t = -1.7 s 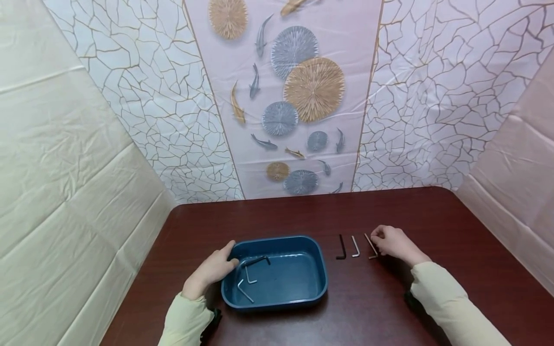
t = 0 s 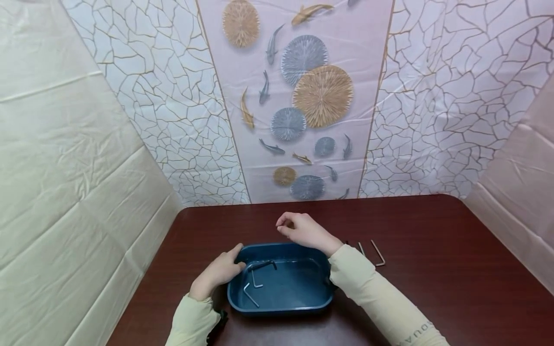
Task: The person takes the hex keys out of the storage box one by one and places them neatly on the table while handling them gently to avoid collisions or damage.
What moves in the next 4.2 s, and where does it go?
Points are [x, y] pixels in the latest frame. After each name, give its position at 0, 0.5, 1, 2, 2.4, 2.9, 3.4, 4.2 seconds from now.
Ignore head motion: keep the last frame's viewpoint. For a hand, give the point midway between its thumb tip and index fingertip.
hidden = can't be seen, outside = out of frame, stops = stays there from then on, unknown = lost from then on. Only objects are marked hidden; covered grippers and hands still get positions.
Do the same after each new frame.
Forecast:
black hex key: [265, 265] [265, 265] [265, 265] [261, 270] [263, 275] [264, 278] [270, 278] [288, 261]
right hand: [284, 228] [270, 241] [267, 252] [269, 271] [275, 276] [276, 277] [283, 279] [287, 259]

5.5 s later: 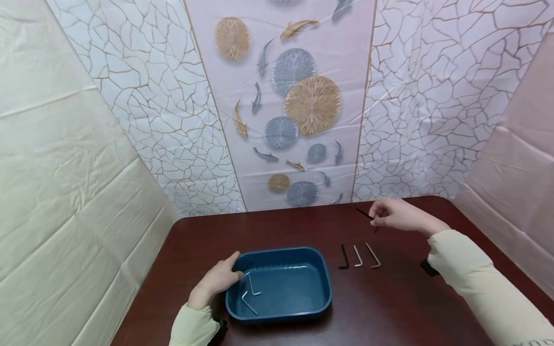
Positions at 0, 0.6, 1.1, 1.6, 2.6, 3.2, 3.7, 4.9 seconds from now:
black hex key: [368, 216] [396, 231] [393, 243] [389, 247] [390, 252] stops
right hand: [375, 221] [401, 235] [399, 245] [395, 248] [394, 250] [394, 245] [382, 228] [268, 256]

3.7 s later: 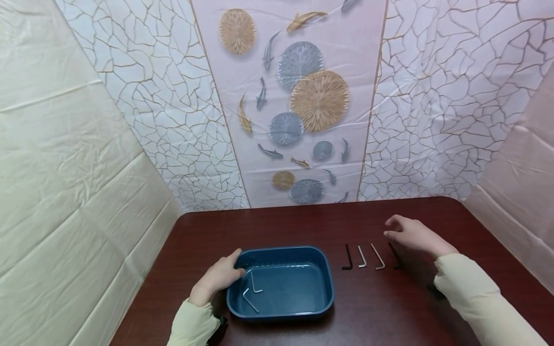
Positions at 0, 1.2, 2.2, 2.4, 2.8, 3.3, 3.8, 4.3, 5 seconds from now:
silver hex key: [249, 302] [249, 302] [249, 302] [249, 302] [249, 301] [254, 303] [261, 305] stops
silver hex key: [255, 284] [255, 284] hidden hidden hidden [272, 294] [278, 295] [282, 293] [282, 293]
right hand: [389, 229] [270, 255] [253, 295] [255, 294] [256, 293] [262, 295] [270, 295] [271, 296] [264, 298]

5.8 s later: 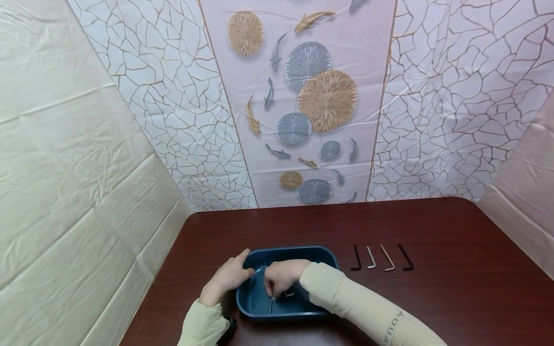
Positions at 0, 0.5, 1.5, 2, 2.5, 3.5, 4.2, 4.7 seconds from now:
silver hex key: [272, 305] [271, 304] [264, 313] [263, 314] [270, 297] [335, 229] [411, 239] [424, 255]
right hand: [278, 296] [281, 297] [270, 306] [268, 305] [276, 295] [339, 229] [414, 240] [428, 254]

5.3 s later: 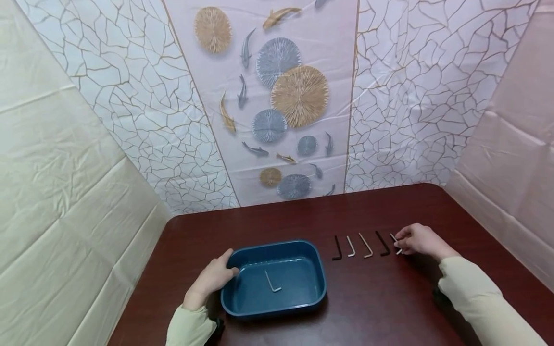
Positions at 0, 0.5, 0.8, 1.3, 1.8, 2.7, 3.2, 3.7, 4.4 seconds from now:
right hand: [400, 242] [401, 243] [402, 244] [403, 245] [403, 245] [391, 234] [343, 228] [300, 238] [273, 248]

